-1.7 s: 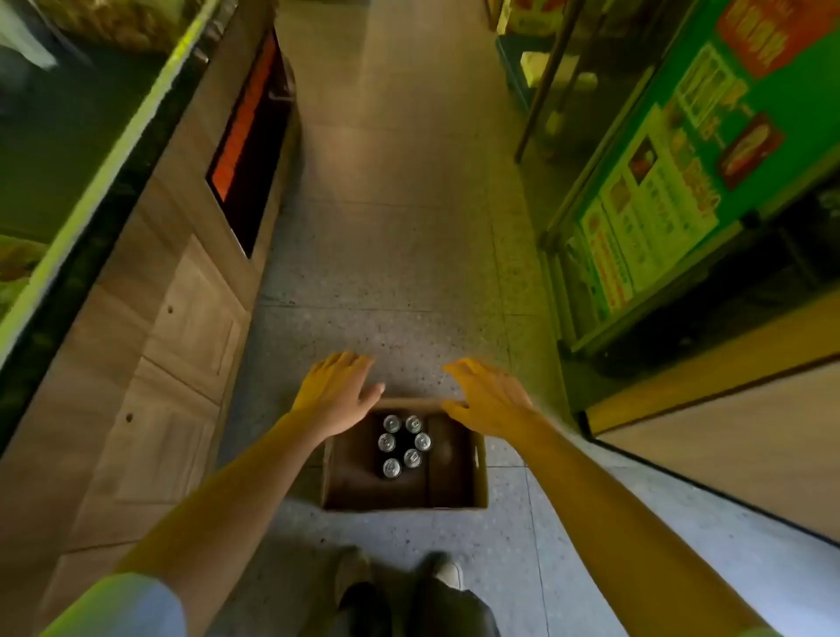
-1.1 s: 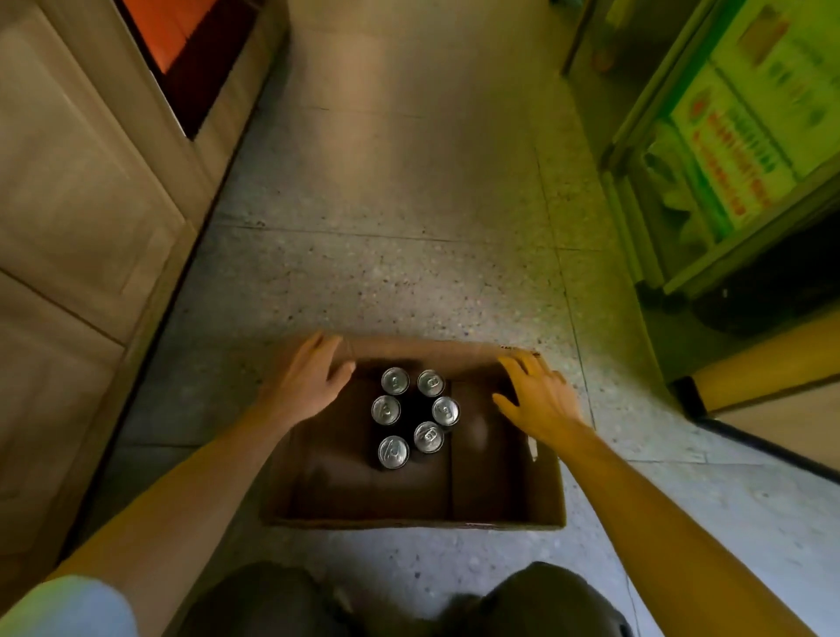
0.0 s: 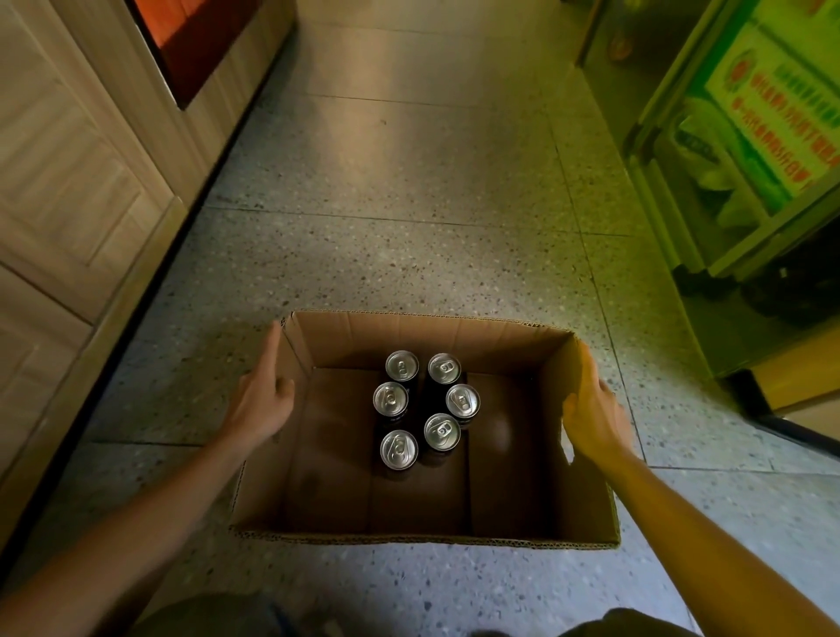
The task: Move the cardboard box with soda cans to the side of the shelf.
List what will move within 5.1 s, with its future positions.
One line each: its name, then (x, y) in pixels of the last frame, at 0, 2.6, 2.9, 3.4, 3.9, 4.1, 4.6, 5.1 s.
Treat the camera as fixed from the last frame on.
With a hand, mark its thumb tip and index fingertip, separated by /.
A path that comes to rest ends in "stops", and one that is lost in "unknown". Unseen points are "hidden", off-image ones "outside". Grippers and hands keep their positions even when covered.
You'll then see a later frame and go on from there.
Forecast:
open cardboard box: (425, 432) hidden outside outside outside outside outside outside
black Pepsi can: (391, 403) hidden outside outside outside outside outside outside
black Pepsi can: (461, 405) hidden outside outside outside outside outside outside
black Pepsi can: (399, 450) hidden hidden outside outside outside outside outside
black Pepsi can: (441, 435) hidden outside outside outside outside outside outside
black Pepsi can: (402, 369) hidden outside outside outside outside outside outside
black Pepsi can: (444, 372) hidden outside outside outside outside outside outside

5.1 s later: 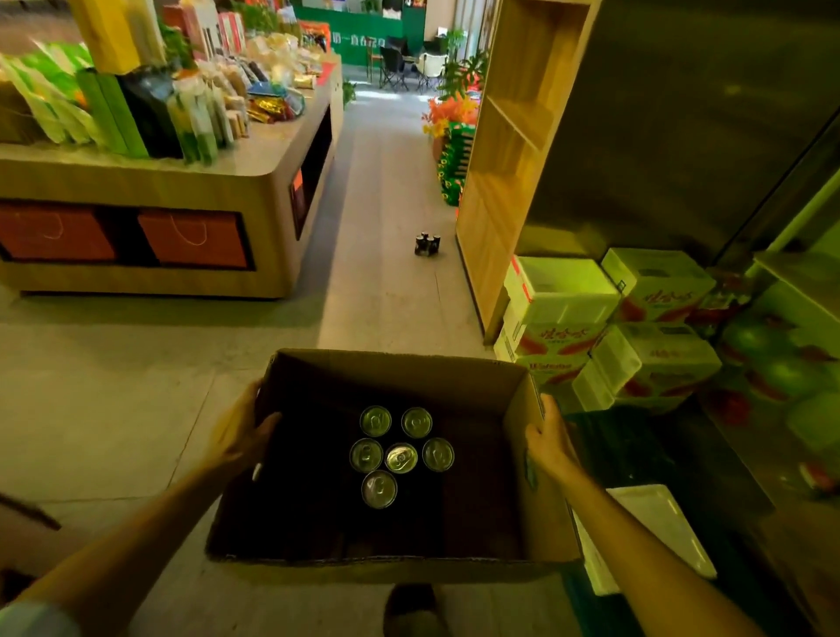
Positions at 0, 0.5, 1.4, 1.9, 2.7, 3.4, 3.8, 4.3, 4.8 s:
open cardboard box: (398, 461) (401, 277) (386, 158) (395, 131) (390, 122) (385, 199) (385, 225) (386, 231) (386, 233)
black Pepsi can: (366, 457) (378, 299) (374, 182) (384, 154) (382, 141) (378, 212) (378, 238) stops
black Pepsi can: (437, 457) (425, 302) (403, 191) (409, 160) (402, 149) (394, 218) (394, 241) stops
black Pepsi can: (379, 491) (391, 296) (379, 170) (390, 141) (385, 129) (382, 205) (382, 232) (382, 237) (382, 239)
black Pepsi can: (402, 460) (402, 289) (387, 173) (396, 144) (391, 134) (386, 207) (386, 233) (387, 238) (388, 242)
black Pepsi can: (377, 423) (381, 281) (378, 174) (386, 148) (385, 137) (380, 208) (380, 233) stops
black Pepsi can: (416, 424) (408, 280) (395, 175) (401, 147) (397, 138) (390, 208) (389, 233) stops
left hand: (276, 416)/(271, 383) (317, 276)/(311, 255) (338, 168)/(334, 157) (351, 145)/(351, 134) (358, 132)/(357, 125) (357, 205)/(355, 197) (357, 231)/(354, 224) (358, 238)/(354, 230) (359, 240)/(356, 231)
right hand: (531, 428)/(543, 391) (486, 285)/(492, 265) (446, 181)/(452, 174) (443, 153)/(448, 148) (432, 147)/(436, 144) (419, 216)/(422, 211) (417, 237)/(418, 232) (418, 241)/(418, 235) (418, 244)/(419, 237)

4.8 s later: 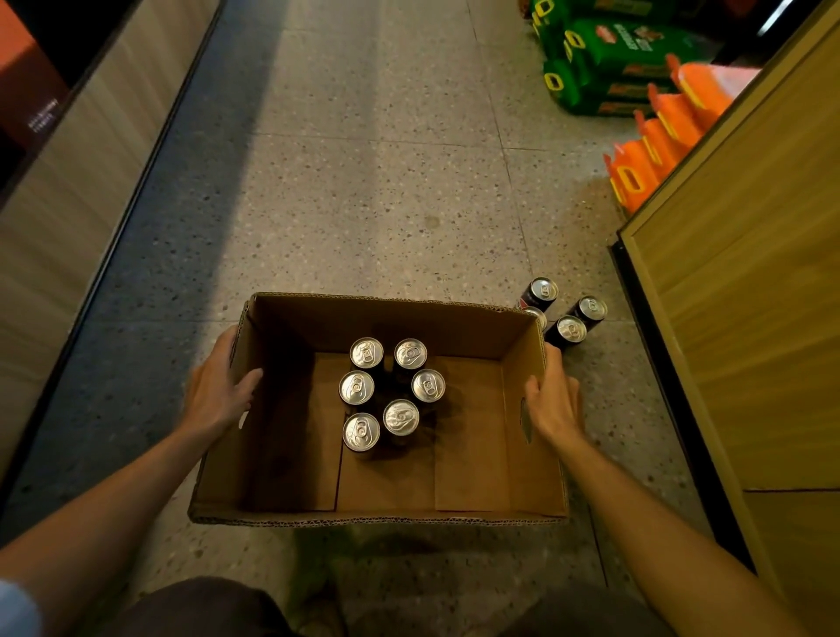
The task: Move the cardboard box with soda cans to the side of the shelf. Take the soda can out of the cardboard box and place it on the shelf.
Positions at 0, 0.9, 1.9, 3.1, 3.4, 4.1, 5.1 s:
open cardboard box: (386, 410) (399, 394) stops
left hand: (258, 372)/(242, 325) (337, 390)/(328, 351) (366, 405)/(362, 369) unknown
right hand: (534, 379)/(538, 344) (453, 391)/(465, 338) (415, 408)/(428, 374) unknown

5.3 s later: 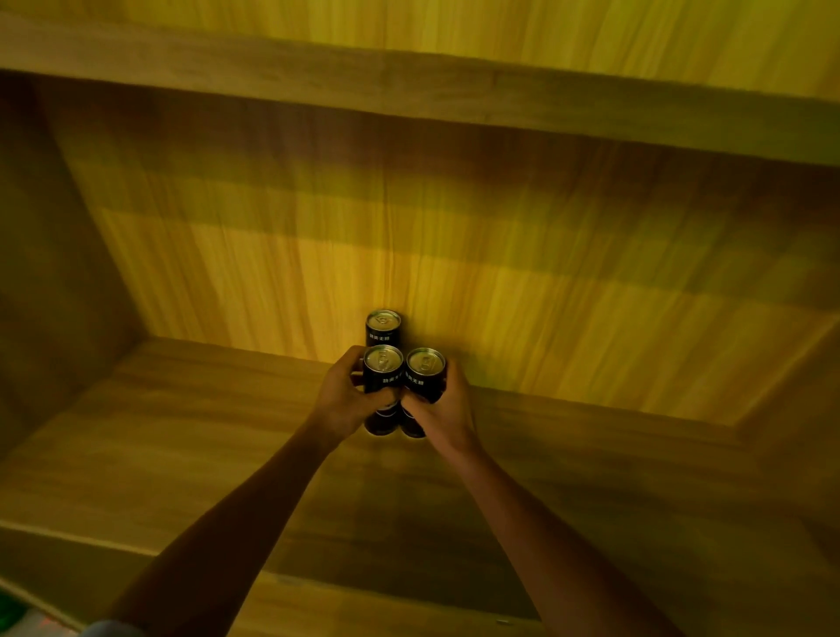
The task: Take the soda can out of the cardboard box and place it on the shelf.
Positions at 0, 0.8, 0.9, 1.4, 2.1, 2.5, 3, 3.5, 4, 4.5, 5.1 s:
black Pepsi can: (383, 390) (379, 380) (379, 379) (380, 375) (377, 356) stops
black Pepsi can: (423, 391) (418, 381) (418, 381) (418, 376) (412, 358) stops
left hand: (401, 392)/(386, 359) (389, 385)/(380, 350) (392, 384)/(381, 349) (381, 408)/(355, 357) (340, 596)/(301, 498) outside outside outside outside outside outside
right hand: (395, 391)/(421, 361) (392, 381)/(413, 352) (390, 383)/(412, 353) (392, 418)/(426, 375) (385, 585)/(395, 483) outside outside outside outside outside outside

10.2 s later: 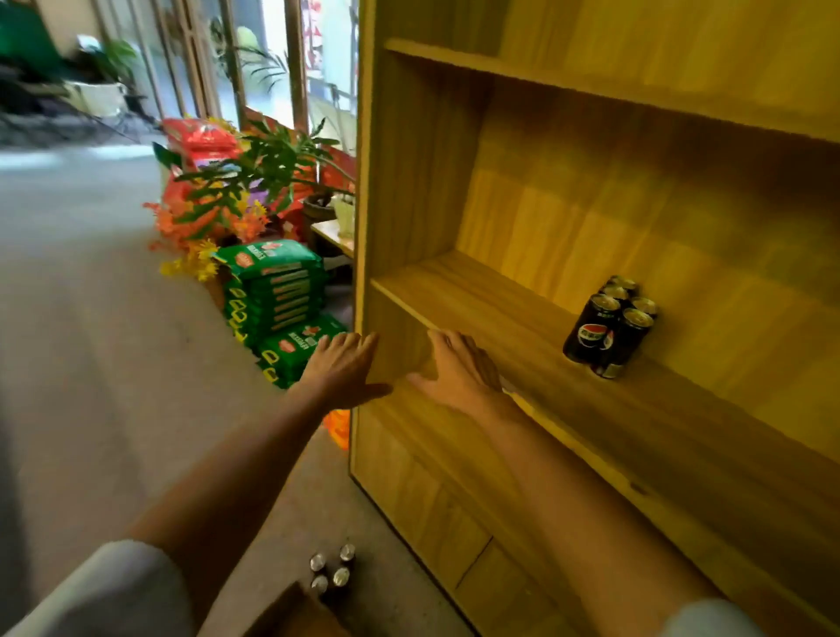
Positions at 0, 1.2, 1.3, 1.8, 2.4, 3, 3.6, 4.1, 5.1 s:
black Pepsi can: hidden outside outside outside outside (253, 460) (487, 348) (564, 340) (578, 336)
black Pepsi can: hidden outside outside outside (235, 621) (301, 453) (546, 367) (603, 352) (615, 349)
left hand: (393, 388)/(374, 333) outside outside outside outside (263, 487)/(261, 456) (490, 367)/(496, 333) (566, 355)/(578, 332) (586, 347)/(577, 322)
right hand: (407, 376)/(431, 331) outside outside outside outside/(235, 613) (286, 473)/(305, 431) (522, 374)/(548, 352) (580, 350)/(596, 329) (596, 355)/(618, 341)

